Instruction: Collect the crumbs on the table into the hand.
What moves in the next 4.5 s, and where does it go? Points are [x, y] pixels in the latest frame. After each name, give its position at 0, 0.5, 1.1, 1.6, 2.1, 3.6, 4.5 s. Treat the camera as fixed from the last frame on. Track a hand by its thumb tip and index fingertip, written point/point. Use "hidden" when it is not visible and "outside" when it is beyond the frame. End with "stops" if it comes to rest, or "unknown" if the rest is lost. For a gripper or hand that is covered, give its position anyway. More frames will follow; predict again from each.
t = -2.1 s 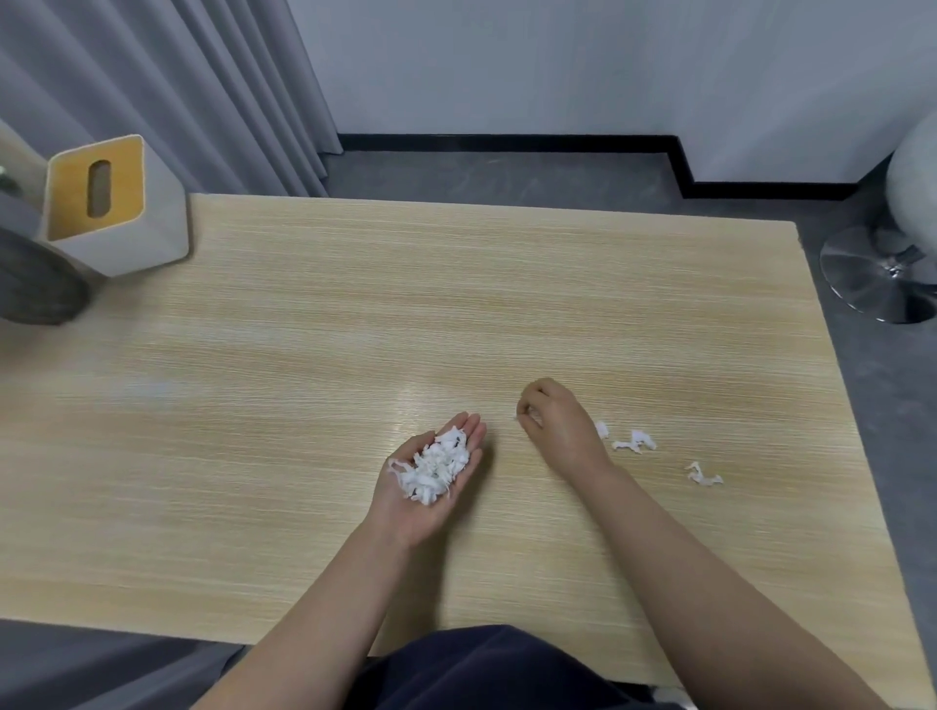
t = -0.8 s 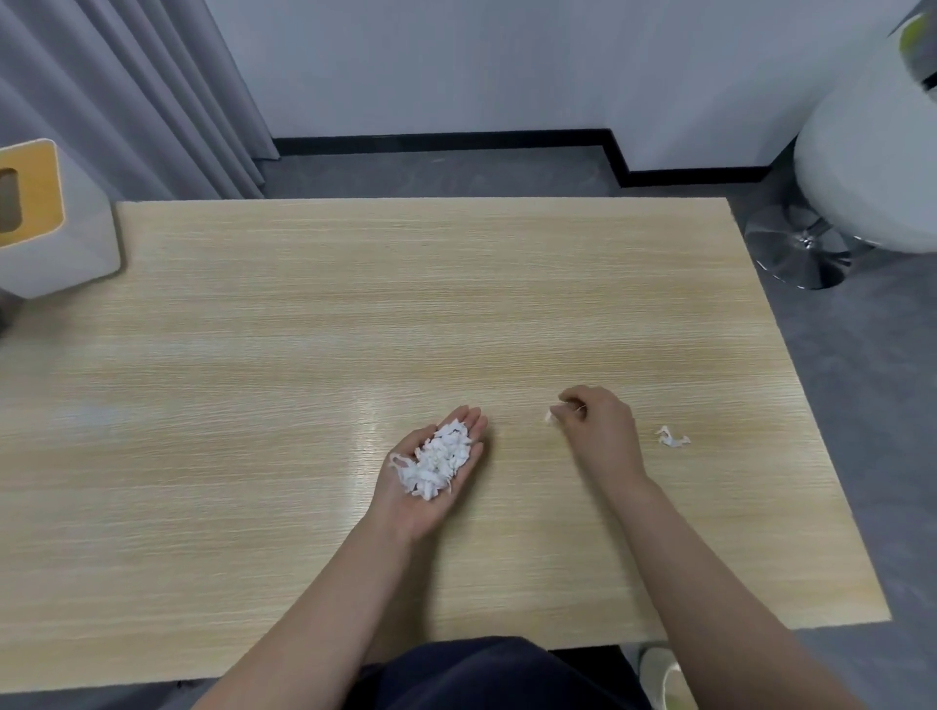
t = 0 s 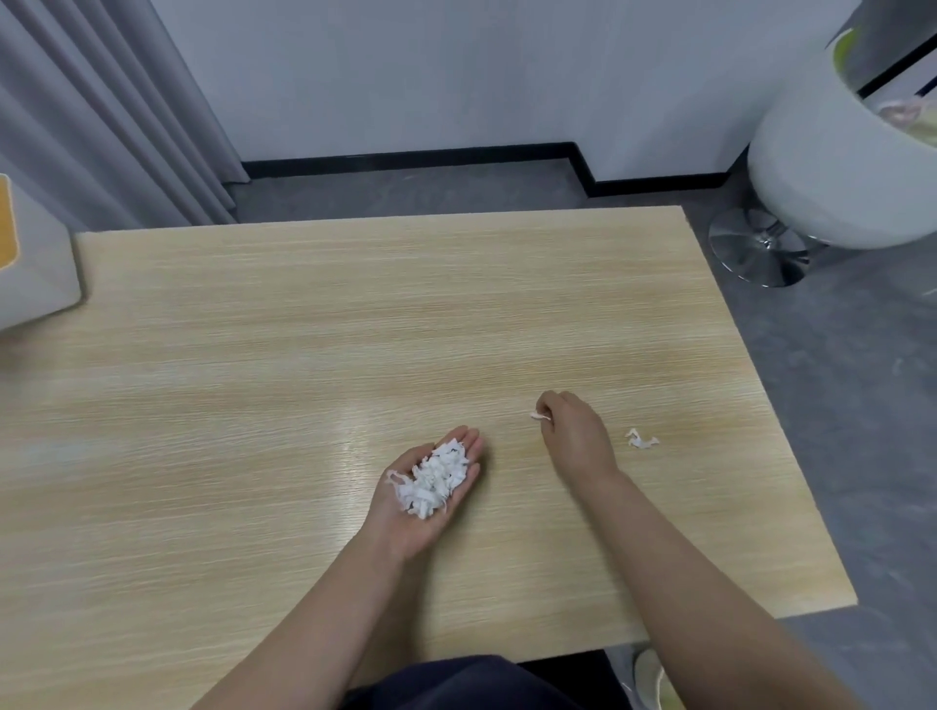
pile of white paper scraps: [432, 480] [492, 476] [564, 471] [574, 471] [543, 474] [525, 429] [606, 401]
right hand: [551, 417]/[541, 414] [518, 439]/[503, 437] [596, 434]/[573, 428] [655, 441]/[667, 438] [628, 435]/[624, 437] [558, 401]/[534, 398] [717, 378]/[705, 316]

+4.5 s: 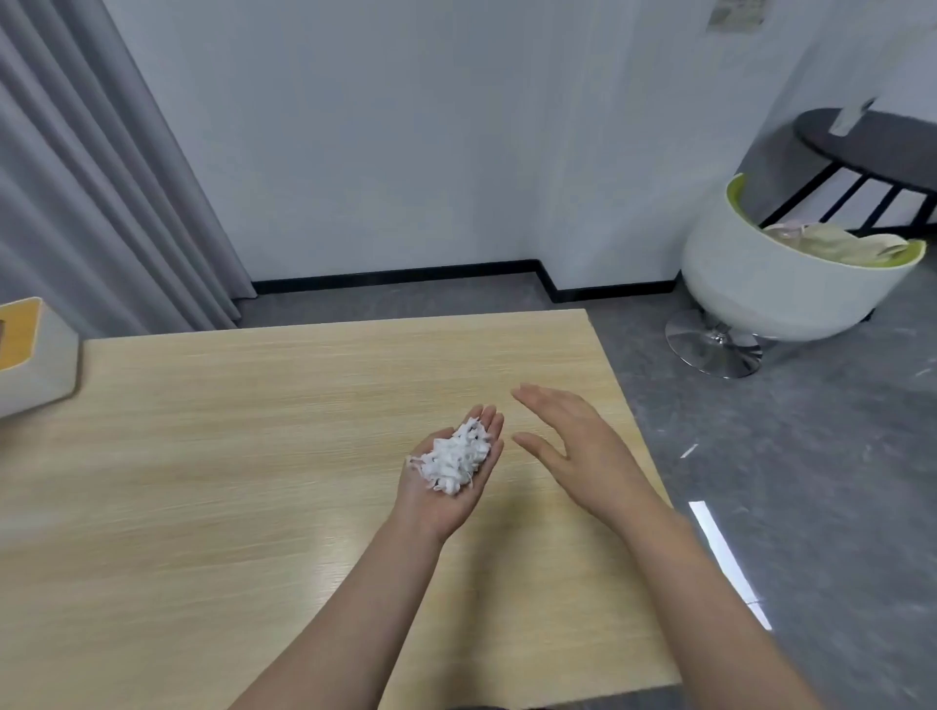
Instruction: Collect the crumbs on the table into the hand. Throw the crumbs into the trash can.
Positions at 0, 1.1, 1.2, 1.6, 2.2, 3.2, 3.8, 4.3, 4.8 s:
pile of white paper scraps: [452, 457] [684, 594] [744, 663] outside outside outside outside outside outside
left hand: [457, 439]/[487, 417] [694, 568]/[770, 580] [761, 632]/[851, 658] outside outside outside outside outside outside
right hand: [513, 431]/[509, 386] outside outside outside unknown

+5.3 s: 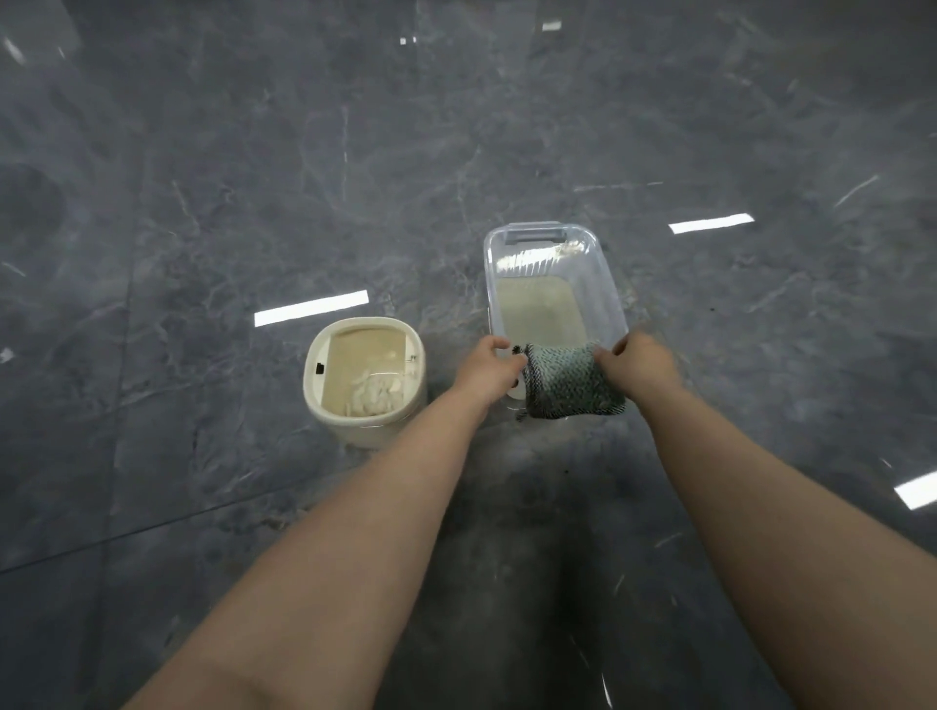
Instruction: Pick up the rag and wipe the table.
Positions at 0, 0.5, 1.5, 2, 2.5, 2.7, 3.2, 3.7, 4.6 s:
green knitted rag: [570, 381] [549, 352] hidden hidden hidden hidden hidden hidden hidden
left hand: [525, 354]/[509, 344] [512, 347]/[490, 333] unknown
right hand: [592, 349]/[614, 366] [568, 321]/[572, 314] unknown

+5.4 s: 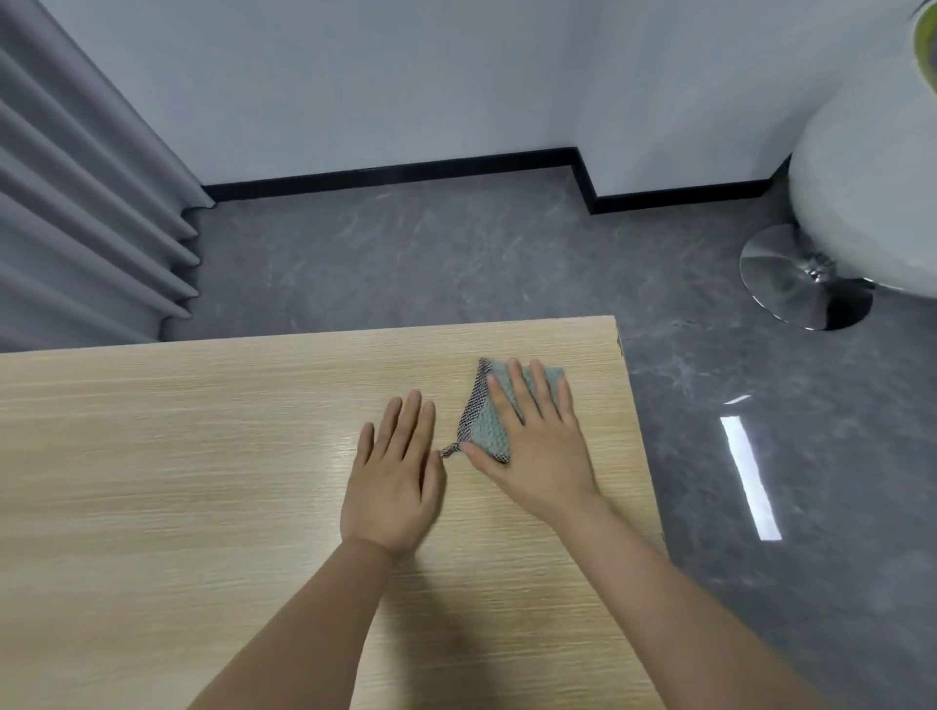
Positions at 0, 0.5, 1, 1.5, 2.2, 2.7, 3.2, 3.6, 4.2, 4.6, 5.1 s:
green knitted rag: [511, 407] [591, 326] [586, 329] [591, 333] [596, 356] [596, 366] [597, 393] [520, 445] [559, 447] [500, 509] [559, 499]
right hand: [464, 438]/[489, 375] [569, 339]/[593, 305] [570, 335]/[582, 302] [569, 345]/[581, 309] [576, 373]/[598, 341] [580, 387]/[599, 350] [574, 412]/[587, 370] [505, 477]/[503, 422] [546, 474]/[547, 423] [479, 553]/[476, 497] [528, 534]/[534, 479]

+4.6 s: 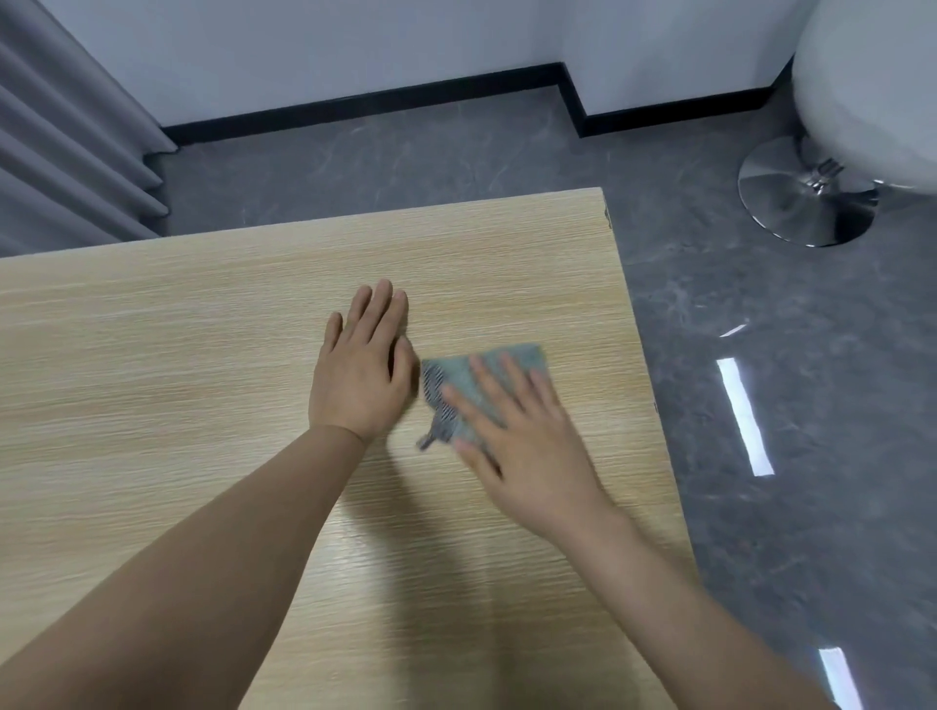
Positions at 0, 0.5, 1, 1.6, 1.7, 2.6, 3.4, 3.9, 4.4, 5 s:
green knitted rag: [480, 388] [543, 374] [604, 347] [614, 402] [544, 466] [570, 453] [593, 421] [659, 459] [635, 500] [668, 532]
left hand: [399, 336]/[397, 287] [399, 336]/[396, 288] [401, 336]/[397, 291] [437, 603]/[450, 520] [410, 603]/[438, 533] [363, 658]/[412, 574] [371, 656]/[410, 572] [372, 658]/[411, 578] [375, 671]/[405, 588] [391, 694]/[405, 609]
right hand: [459, 432]/[455, 380] [511, 409]/[517, 358] [569, 378]/[581, 326] [573, 430]/[589, 374] [521, 514]/[515, 441] [623, 495]/[555, 445] [628, 488]/[572, 397] [696, 536]/[655, 440] [689, 570]/[624, 482] [712, 616]/[658, 516]

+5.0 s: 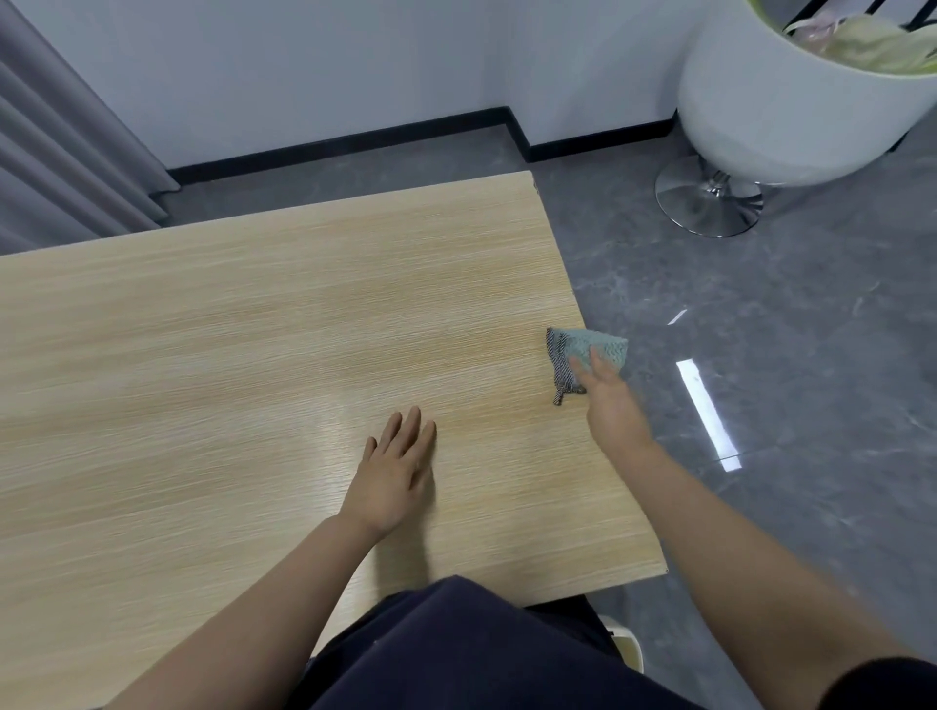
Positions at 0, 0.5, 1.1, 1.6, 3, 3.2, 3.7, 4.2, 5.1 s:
green knitted rag: [584, 357] [509, 425] [504, 466] [521, 475] [602, 481] [533, 533] [564, 544] [594, 546] [572, 554]
left hand: [424, 460]/[428, 414] [428, 476]/[428, 429] [429, 478]/[428, 431] [426, 491]/[427, 432] [437, 536]/[429, 469] [440, 558]/[430, 488] [440, 570]/[428, 516] [430, 579]/[427, 522] [428, 598]/[430, 544]
right hand: [614, 400]/[578, 350] [493, 457]/[490, 417] [482, 493]/[470, 449] [498, 506]/[491, 461] [583, 503]/[586, 460] [520, 562]/[505, 524] [563, 583]/[538, 531] [597, 578]/[571, 536] [564, 639]/[538, 547]

